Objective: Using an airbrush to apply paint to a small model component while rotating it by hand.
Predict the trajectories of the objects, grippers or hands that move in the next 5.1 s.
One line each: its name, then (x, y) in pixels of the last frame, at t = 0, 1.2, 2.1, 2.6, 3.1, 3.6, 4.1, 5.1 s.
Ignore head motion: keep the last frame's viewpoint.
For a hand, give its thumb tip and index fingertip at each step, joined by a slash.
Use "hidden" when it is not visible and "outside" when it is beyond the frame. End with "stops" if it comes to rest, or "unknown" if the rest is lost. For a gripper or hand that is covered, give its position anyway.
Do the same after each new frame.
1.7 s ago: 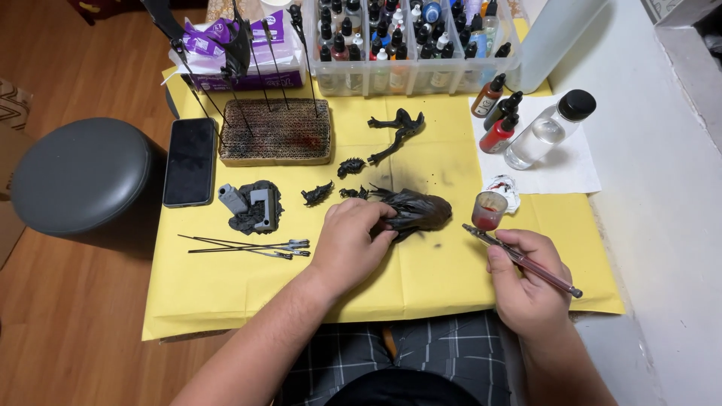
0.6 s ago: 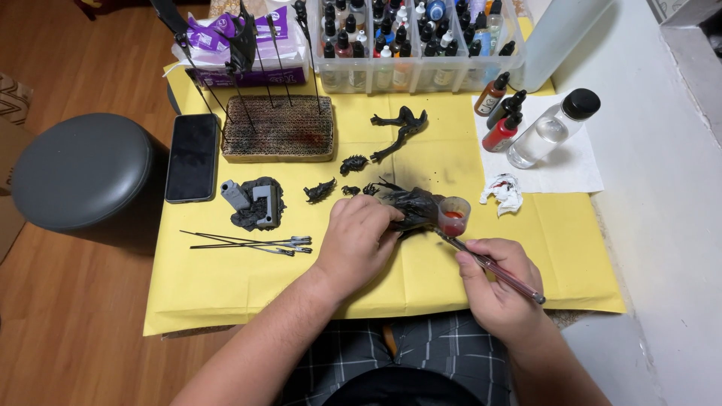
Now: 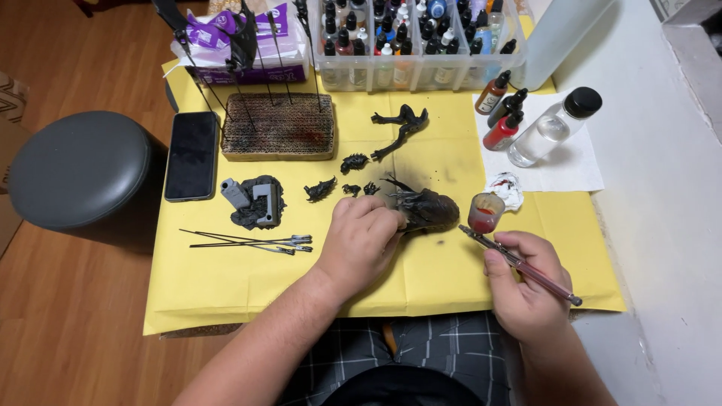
airbrush with red paint cup: (513, 261) (508, 258) (515, 255) (522, 258) (534, 246) (540, 248) (548, 246) (540, 214)
large dark brown model cape: (426, 211) (428, 212) (430, 212) (430, 212) (425, 210) (423, 213) (428, 217) (424, 189)
left hand: (393, 225)/(399, 226) (395, 223)/(402, 228) (394, 225)/(403, 228) (391, 224)/(403, 228) (404, 234)/(395, 223) (379, 198)/(389, 191) (388, 209)/(386, 210) (391, 228)/(383, 241)
right hand: (492, 253)/(502, 237) (485, 249)/(497, 239) (490, 244)/(503, 236) (500, 249)/(512, 240) (515, 238)/(524, 221) (523, 242)/(531, 225) (529, 239)/(535, 221) (515, 204)/(523, 192)

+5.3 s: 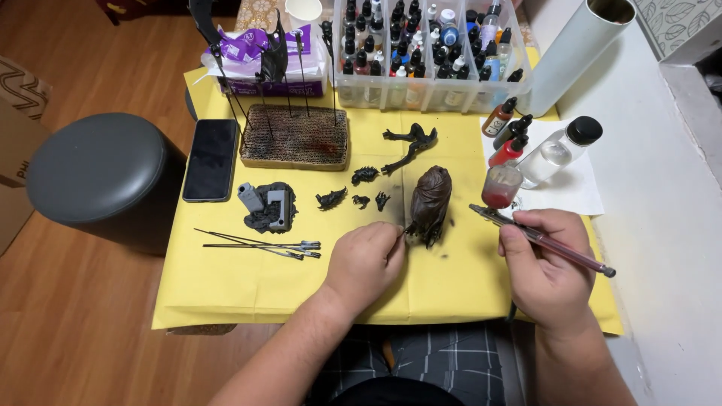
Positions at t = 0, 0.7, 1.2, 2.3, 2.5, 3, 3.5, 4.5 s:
airbrush with red paint cup: (534, 236) (515, 244) (491, 265) (493, 254) (497, 257) (497, 241) (487, 268) (481, 266)
right hand: (509, 229)/(520, 219) (492, 233)/(505, 227) (470, 260)/(480, 246) (472, 244)/(483, 238) (478, 247)/(485, 235) (478, 231)/(485, 223) (468, 265)/(478, 252) (462, 264)/(472, 249)

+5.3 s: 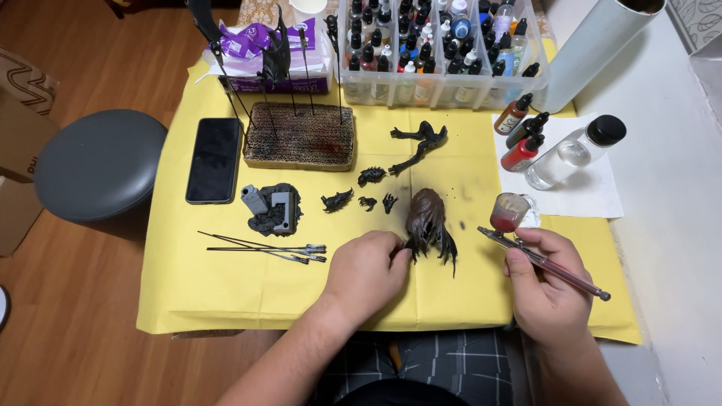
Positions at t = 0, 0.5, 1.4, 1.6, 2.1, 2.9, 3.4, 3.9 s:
airbrush with red paint cup: (537, 259) (532, 246) (520, 244) (525, 242) (523, 268) (514, 252) (508, 265) (518, 277)
large dark brown model cape: (429, 222) (430, 214) (429, 213) (425, 210) stops
left hand: (403, 252)/(395, 264) (401, 240)/(400, 251) (401, 239)/(400, 248) (400, 238)/(397, 249) (397, 237)/(394, 251) (399, 238)/(395, 249) (397, 236)/(396, 247) (396, 232)/(398, 240)
right hand: (514, 251)/(522, 234) (508, 238)/(513, 223) (493, 238)/(508, 226) (499, 237)/(512, 225) (496, 262)/(508, 250) (489, 245)/(503, 235) (485, 260)/(497, 248) (494, 273)/(502, 260)

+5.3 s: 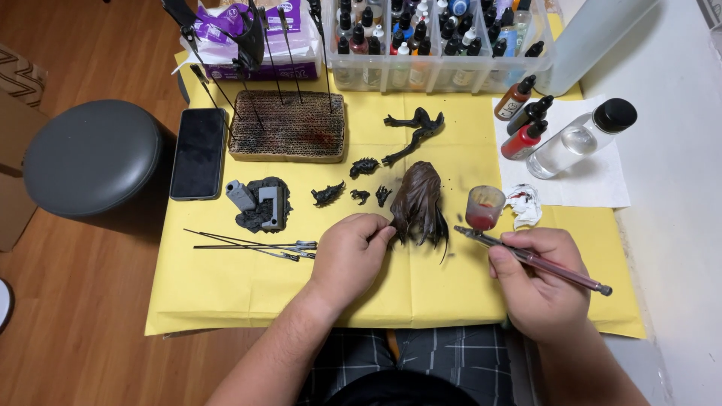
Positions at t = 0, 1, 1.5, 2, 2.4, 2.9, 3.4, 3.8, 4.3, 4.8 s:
airbrush with red paint cup: (523, 257) (525, 264) (512, 252) (504, 273) (495, 255) (500, 272) (535, 275) (520, 276) (515, 279) (533, 272)
right hand: (496, 252)/(511, 241) (496, 258)/(510, 248) (488, 244)/(501, 232) (482, 255)/(492, 251) (476, 239)/(486, 234) (479, 255)/(487, 251) (507, 262)/(519, 243) (491, 266)/(507, 254) (490, 271)/(505, 259) (506, 262)/(525, 241)

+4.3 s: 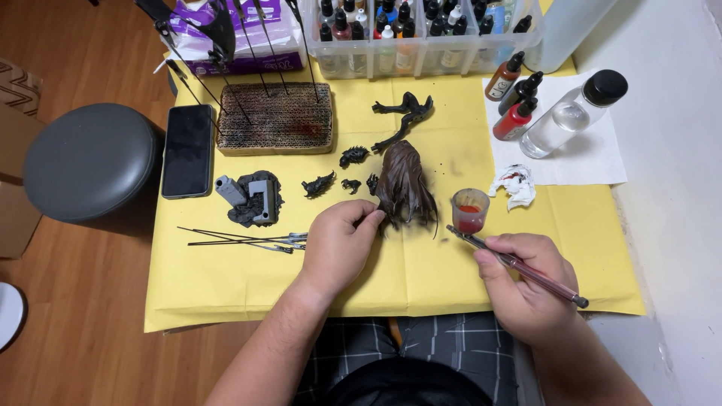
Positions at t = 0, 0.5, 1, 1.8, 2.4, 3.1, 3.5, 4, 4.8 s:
airbrush with red paint cup: (508, 261) (525, 253) (543, 237) (509, 250) (499, 252) (486, 252) (549, 259) (579, 262) (569, 257)
large dark brown model cape: (405, 184) (406, 185) (410, 194) (398, 187) (390, 186) (390, 182) (423, 190) (441, 201) (441, 201)
left hand: (378, 213)/(381, 223) (379, 214)/(382, 220) (378, 218)/(384, 221) (379, 219)/(373, 236) (375, 220)/(369, 234) (374, 218)/(367, 234) (396, 223)/(391, 241) (388, 203)/(385, 216) (363, 155)/(356, 158)
right hand: (482, 254)/(497, 242) (498, 244)/(516, 223) (515, 228)/(524, 211) (486, 242)/(489, 224) (479, 249)/(482, 228) (467, 248)/(478, 234) (527, 246)/(542, 235) (557, 248)/(572, 238) (545, 247)/(557, 233)

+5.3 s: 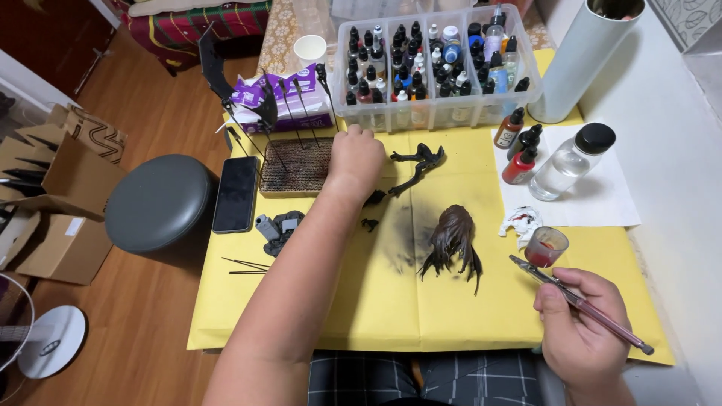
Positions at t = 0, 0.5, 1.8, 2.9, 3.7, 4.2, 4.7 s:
airbrush with red paint cup: (574, 299) (563, 295) (561, 297) (556, 296) (559, 297) (554, 296) (553, 284)
black spiky oval model part: (376, 197) (379, 196) (381, 167) stops
black pointed spiky model part: hidden hidden hidden (349, 219) (361, 177) (370, 149) (370, 149)
left hand: (368, 161)/(370, 154) (355, 197)/(364, 201) (368, 224)/(365, 226) (327, 232)/(333, 231) (378, 141)/(384, 141) (282, 281)/(306, 265) (272, 270)/(287, 264)
right hand: (549, 288)/(559, 274) (538, 285)/(549, 271) (537, 287)/(547, 271) (531, 285)/(541, 269) (536, 283)/(546, 270) (530, 281)/(539, 269) (530, 273)/(539, 259)

